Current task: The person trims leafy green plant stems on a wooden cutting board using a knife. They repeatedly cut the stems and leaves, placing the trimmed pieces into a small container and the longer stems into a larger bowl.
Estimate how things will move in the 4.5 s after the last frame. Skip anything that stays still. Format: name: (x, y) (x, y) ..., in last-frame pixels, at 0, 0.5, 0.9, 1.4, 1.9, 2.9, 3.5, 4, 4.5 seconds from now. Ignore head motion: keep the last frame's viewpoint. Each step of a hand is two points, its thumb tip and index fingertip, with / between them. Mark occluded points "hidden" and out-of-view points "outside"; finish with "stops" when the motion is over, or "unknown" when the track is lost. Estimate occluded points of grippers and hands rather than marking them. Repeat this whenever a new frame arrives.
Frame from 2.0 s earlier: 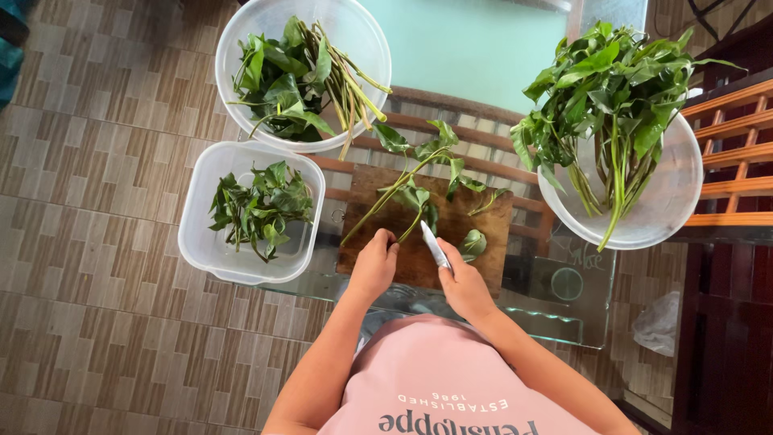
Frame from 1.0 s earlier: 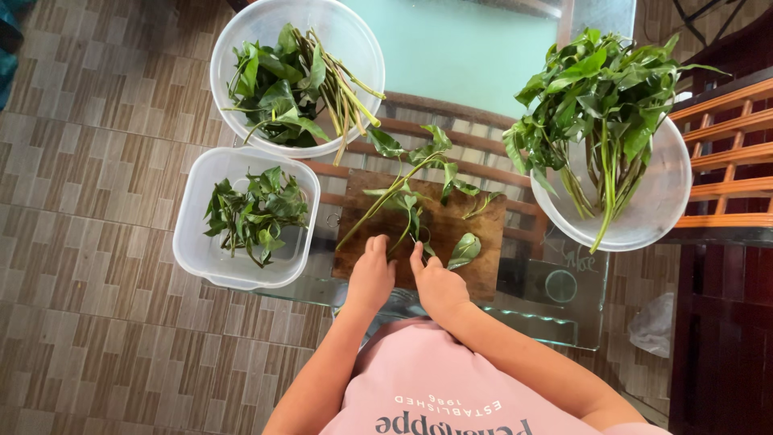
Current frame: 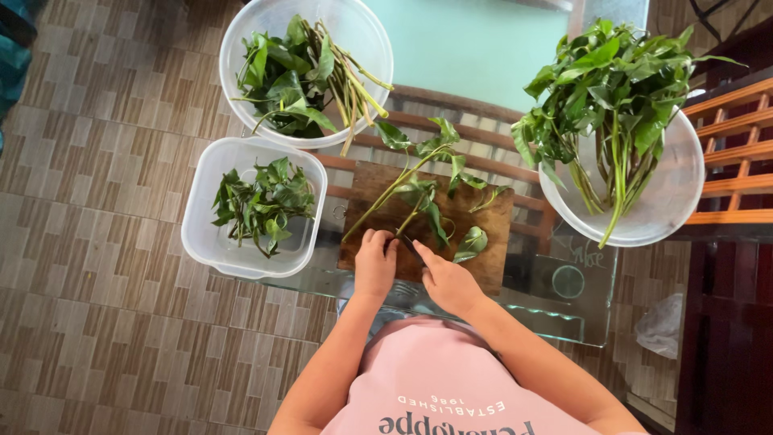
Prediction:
small paring knife: (413, 250) (406, 243) (450, 259) (490, 222) (472, 238) (412, 207) (405, 198) (432, 190) (479, 161)
green plant stem: (399, 231) (392, 228) (383, 224) (400, 230) (398, 237) (382, 229) (382, 229) (403, 223) (327, 33)
handful of green leaves: hidden hidden hidden (457, 229) (443, 218) (299, 42) (253, 34) hidden hidden
left hand: (395, 240)/(391, 238) (390, 235)/(386, 230) (396, 223)/(401, 210) (449, 228)/(446, 208) (461, 246)/(452, 231) (310, 64)/(304, 61) (284, 90)/(269, 72) (391, 225)/(394, 210) (327, 60)/(329, 46)
right hand: (425, 272)/(416, 240) (433, 279)/(412, 243) (455, 278)/(456, 264) (477, 239)/(491, 229) (463, 254)/(460, 236) (401, 226)/(408, 217) (389, 216)/(397, 219) (412, 203)/(421, 196) (466, 174)/(473, 165)

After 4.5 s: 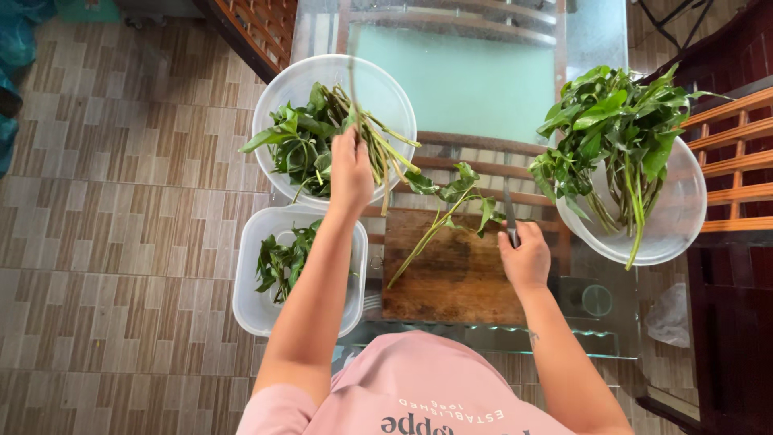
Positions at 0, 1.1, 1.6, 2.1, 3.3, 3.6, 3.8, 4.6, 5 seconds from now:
small paring knife: (511, 220) (504, 200) (344, 270) (477, 262) (528, 308) (522, 309) (505, 324) (536, 309) (523, 306)
long green plant stem: (428, 236) (431, 234) (433, 235) (434, 260) (432, 294) (432, 289) (430, 294) (433, 288) (434, 288)
wilted dark green leaf: (420, 182) (420, 182) (420, 182) (438, 213) hidden hidden hidden hidden hidden
left hand: (363, 146)/(362, 132) (436, 263)/(423, 234) (425, 266)/(419, 251) (437, 276)/(431, 267) (490, 299)/(489, 293) (493, 291)/(489, 286) (492, 286)/(492, 279) (494, 293)/(502, 276) (495, 295)/(502, 276)
right hand: (500, 233)/(505, 223) (484, 221)/(491, 220) (352, 293)/(359, 279) (473, 286)/(471, 278) (534, 321)/(540, 323) (528, 323)/(535, 326) (511, 333)/(511, 329) (537, 322)/(538, 322) (527, 319)/(523, 317)

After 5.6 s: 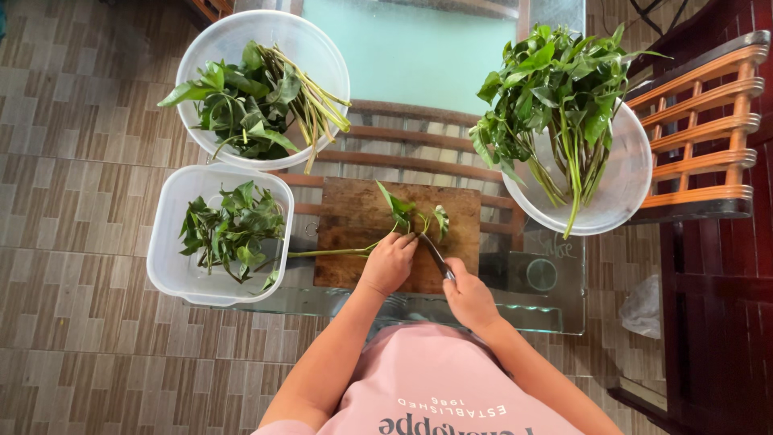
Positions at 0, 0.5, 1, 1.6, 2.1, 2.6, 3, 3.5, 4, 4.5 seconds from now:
small paring knife: (437, 259) (422, 252) (417, 249) (442, 237) (433, 250) (420, 238) (434, 247) (406, 250) stops
long green plant stem: (366, 250) (358, 251) (345, 255) (373, 242) (373, 247) (366, 258) (373, 248) (374, 250) (364, 257) (367, 243)
left hand: (410, 254)/(416, 238) (389, 250)/(391, 232) (362, 267)/(366, 242) (378, 248)/(376, 238) (375, 252)/(376, 242) (366, 266)/(363, 252) (375, 254)/(372, 243) (372, 249)/(370, 227) (361, 264)/(358, 259) (361, 250)/(358, 249)
right hand: (448, 278)/(445, 260) (431, 288)/(428, 251) (431, 289)/(424, 250) (448, 260)/(447, 231) (439, 267)/(433, 238) (437, 279)/(428, 239) (438, 266)/(434, 237) (415, 267)/(407, 243) stops

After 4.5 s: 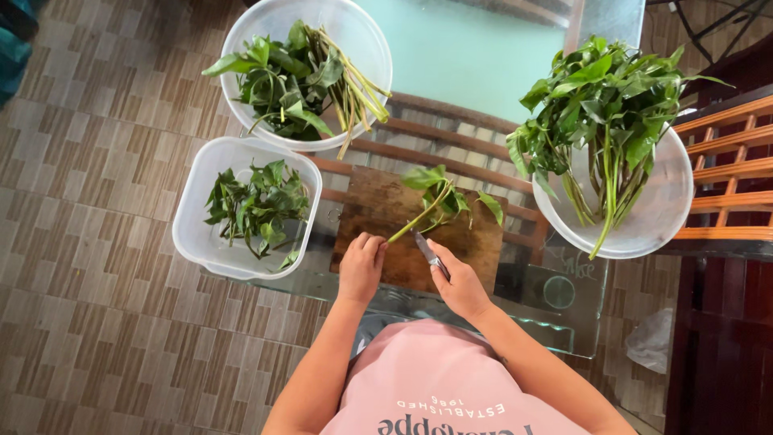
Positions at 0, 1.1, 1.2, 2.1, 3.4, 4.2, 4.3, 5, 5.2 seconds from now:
small paring knife: (430, 254) (400, 241) (400, 240) (409, 229) (394, 218) (471, 204) (490, 204) (474, 196) (460, 187)
long green plant stem: (391, 239) (388, 230) (388, 227) (362, 239) (348, 162) (365, 50) stops
bunch of green leaves with thin stalks: (444, 197) (444, 197) (444, 197) (444, 197) (444, 197) (444, 197) (429, 132) (428, 170) (393, 158)
small light green leaf: (492, 207) (492, 207) (492, 207) (492, 207) (492, 207) (492, 207) (492, 207) (464, 201) (450, 194)
left hand: (385, 245)/(382, 243) (391, 241)/(384, 231) (391, 238)/(384, 229) (361, 249)/(355, 243) (346, 145)/(348, 127) (413, 156)/(413, 134) (436, 195)/(427, 158) (417, 212)/(425, 195) (399, 201)/(404, 180)
right hand: (431, 267)/(429, 239) (416, 275)/(406, 240) (422, 275)/(407, 239) (415, 251)/(413, 222) (398, 239)/(400, 212) (458, 217)/(468, 211) (472, 218)/(484, 217) (457, 212)/(473, 205) (441, 205)/(457, 201)

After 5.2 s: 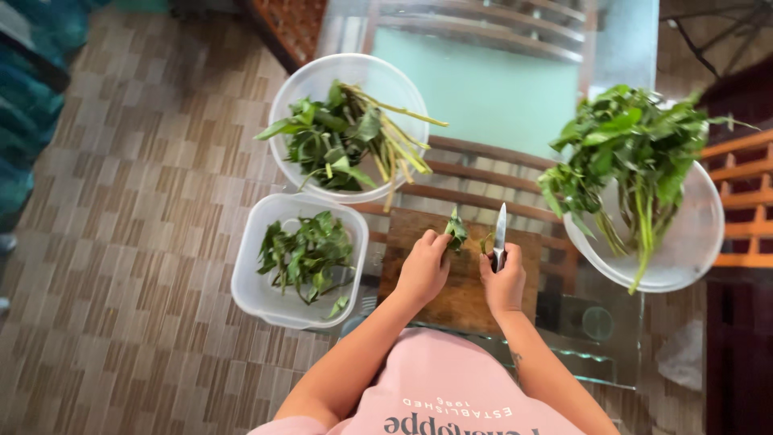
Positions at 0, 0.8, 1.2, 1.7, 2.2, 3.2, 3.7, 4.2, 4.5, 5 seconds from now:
small paring knife: (500, 238) (464, 228) (469, 221) (467, 223) (460, 216) (461, 218) (395, 211) (340, 229) (366, 234) (587, 210)
bunch of green leaves with thin stalks: (453, 232) (352, 139) (348, 126) (342, 122) hidden hidden hidden hidden hidden hidden
small light green leaf: (487, 242) (455, 227) (457, 220) (457, 223) (449, 217) (447, 217) (384, 210) hidden hidden hidden
left hand: (446, 257)/(450, 238) (374, 154)/(337, 138) (364, 142)/(339, 108) (372, 170)/(359, 128) (362, 167)/(363, 144) (368, 167)/(368, 145) (301, 187)/(297, 156) (268, 257)/(240, 242) (300, 240)/(276, 218) (433, 258)/(441, 239)
right hand: (482, 256)/(498, 252) (446, 245)/(462, 238) (447, 240)/(461, 235) (447, 240)/(463, 234) (441, 234)/(456, 228) (443, 233)/(457, 229) (380, 231)/(395, 217) (329, 263)/(347, 237) (356, 257)/(370, 244) (561, 216)/(587, 213)

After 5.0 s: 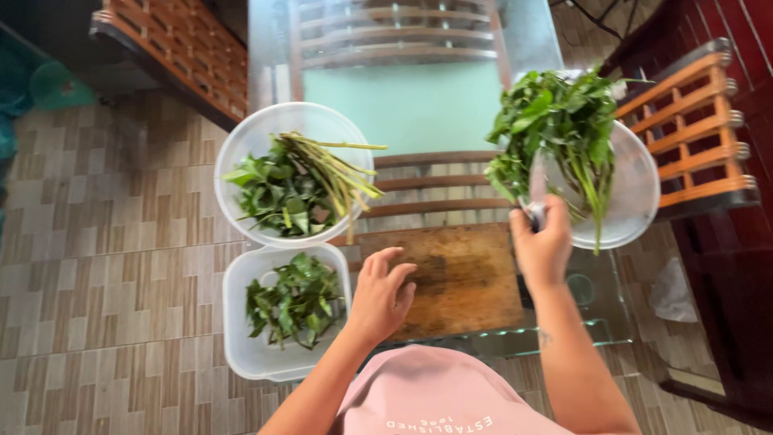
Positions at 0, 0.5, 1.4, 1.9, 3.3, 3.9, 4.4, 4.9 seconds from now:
small paring knife: (536, 199) (614, 174) (585, 179) (649, 155) (494, 265) (490, 279) (466, 300) (466, 300)
short leafy stem: hidden hidden hidden (651, 255) (434, 268) (435, 278) stops
branching leafy stem: hidden (570, 187) (545, 180) (670, 155) (472, 219) (487, 230) stops
left hand: (410, 287)/(412, 267) (527, 285)/(531, 270) (554, 280)/(552, 266) (558, 263)/(555, 249) (420, 295)/(417, 281) (426, 292)/(421, 289) (424, 294)/(423, 288) (420, 296)/(419, 285)
right hand: (515, 211)/(537, 203) (600, 192)/(614, 187) (576, 191)/(590, 188) (618, 183)/(620, 178) (496, 286)/(498, 266) (498, 295)/(495, 274) (472, 316)/(467, 297) (471, 316)/(466, 307)

